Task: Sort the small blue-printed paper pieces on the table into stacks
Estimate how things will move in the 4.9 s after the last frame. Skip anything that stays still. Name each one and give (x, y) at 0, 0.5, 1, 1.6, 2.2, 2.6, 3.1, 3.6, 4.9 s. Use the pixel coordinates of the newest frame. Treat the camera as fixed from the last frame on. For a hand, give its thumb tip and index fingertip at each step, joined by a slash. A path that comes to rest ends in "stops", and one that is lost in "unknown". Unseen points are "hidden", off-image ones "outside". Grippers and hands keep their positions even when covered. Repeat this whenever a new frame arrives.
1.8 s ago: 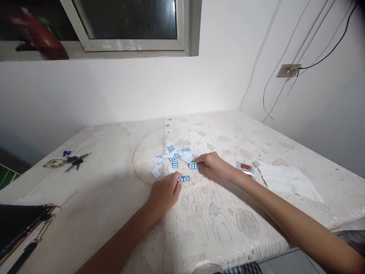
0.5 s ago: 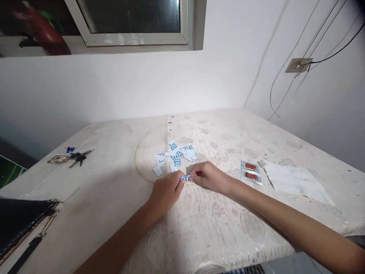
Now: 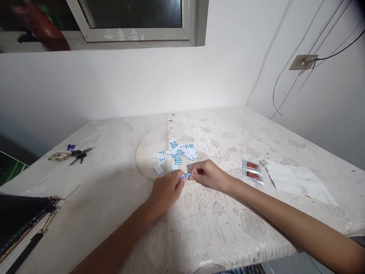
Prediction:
blue-printed paper piece: (191, 153) (191, 153) (191, 154) (198, 154) (189, 176) hidden hidden hidden hidden
blue-printed paper piece: hidden hidden hidden hidden hidden (194, 153) (198, 152) (191, 152) (195, 163)
right hand: (190, 178)/(195, 181) (196, 164)/(189, 159) (198, 160)/(193, 160) (204, 155)/(200, 152) (194, 179)/(198, 180) (193, 179)/(193, 174) (202, 155)/(200, 156) (197, 157)/(190, 150) (199, 165)/(197, 162)

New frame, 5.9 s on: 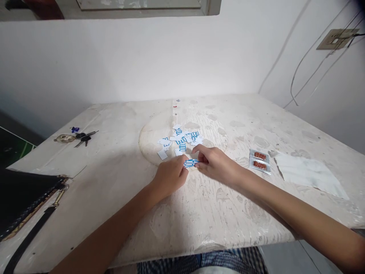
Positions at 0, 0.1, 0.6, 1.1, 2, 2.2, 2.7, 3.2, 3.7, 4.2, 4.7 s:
blue-printed paper piece: hidden hidden (197, 142) (198, 141) (203, 135) (205, 136) (193, 162) hidden hidden hidden hidden
right hand: (201, 164)/(192, 156) (202, 163)/(192, 157) (196, 166)/(200, 168) (202, 142)/(201, 145) (207, 130)/(202, 131) (208, 133)/(202, 131) (198, 164)/(185, 161) (191, 165)/(179, 160) (201, 163)/(184, 158) (200, 146)/(195, 145) (200, 146)/(196, 148)

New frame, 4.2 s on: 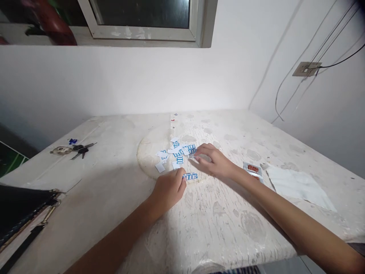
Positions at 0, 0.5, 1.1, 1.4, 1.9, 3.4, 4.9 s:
blue-printed paper piece: hidden (192, 154) (196, 154) (196, 153) (201, 148) (197, 153) (201, 154)
right hand: (197, 159)/(192, 158) (198, 160)/(194, 162) (201, 158)/(198, 158) (199, 158)/(194, 151) (205, 151)/(204, 153) (201, 179)/(194, 178) (204, 162)/(205, 160)

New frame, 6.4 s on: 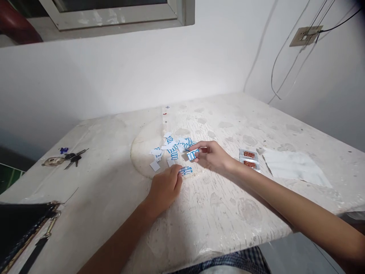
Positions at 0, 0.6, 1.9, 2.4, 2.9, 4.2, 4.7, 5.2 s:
stack of blue-printed paper pieces: (185, 170) (184, 161) (182, 165) (184, 166) (184, 166) (183, 170) stops
left hand: (180, 173)/(182, 169) (176, 167)/(176, 166) (176, 169)/(181, 166) (180, 170)/(182, 168) (178, 170)/(181, 166) (175, 171)/(179, 173) stops
right hand: (194, 154)/(189, 151) (194, 159)/(189, 159) (187, 162)/(184, 163) (188, 165)/(181, 165) (188, 166)/(180, 164) (186, 158)/(177, 154) (181, 153)/(178, 153) (177, 148)/(177, 147)

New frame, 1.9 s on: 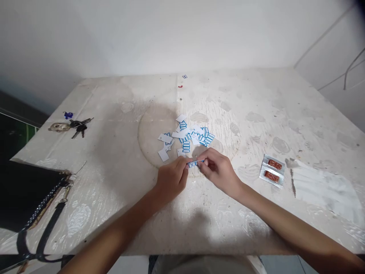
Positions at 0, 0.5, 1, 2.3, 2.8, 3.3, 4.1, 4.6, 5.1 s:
blue-printed paper piece: hidden hidden hidden hidden hidden (189, 133) (187, 134) (205, 155) (207, 169)
left hand: (187, 166)/(192, 162) (190, 168)/(193, 164) (189, 168)/(192, 162) (185, 168)/(188, 169) stops
right hand: (201, 162)/(197, 163) (202, 166)/(193, 164) (201, 167)/(192, 162) (200, 156)/(190, 148) (195, 148)/(190, 146) (190, 140)/(191, 137) (195, 139)/(194, 137) (206, 153)/(203, 153) (207, 173)/(210, 165)

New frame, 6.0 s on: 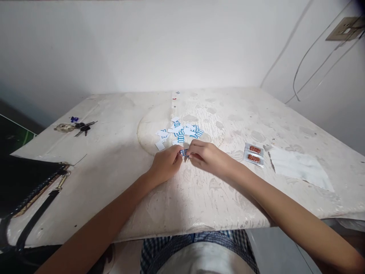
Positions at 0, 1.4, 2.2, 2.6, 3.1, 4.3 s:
blue-printed paper piece: (187, 152) (196, 148) (187, 153) hidden hidden hidden
right hand: (194, 155)/(186, 157) (195, 148)/(193, 145) (192, 153)/(187, 155) (191, 154)/(184, 146) (190, 149)/(186, 142) (199, 135)/(194, 135)

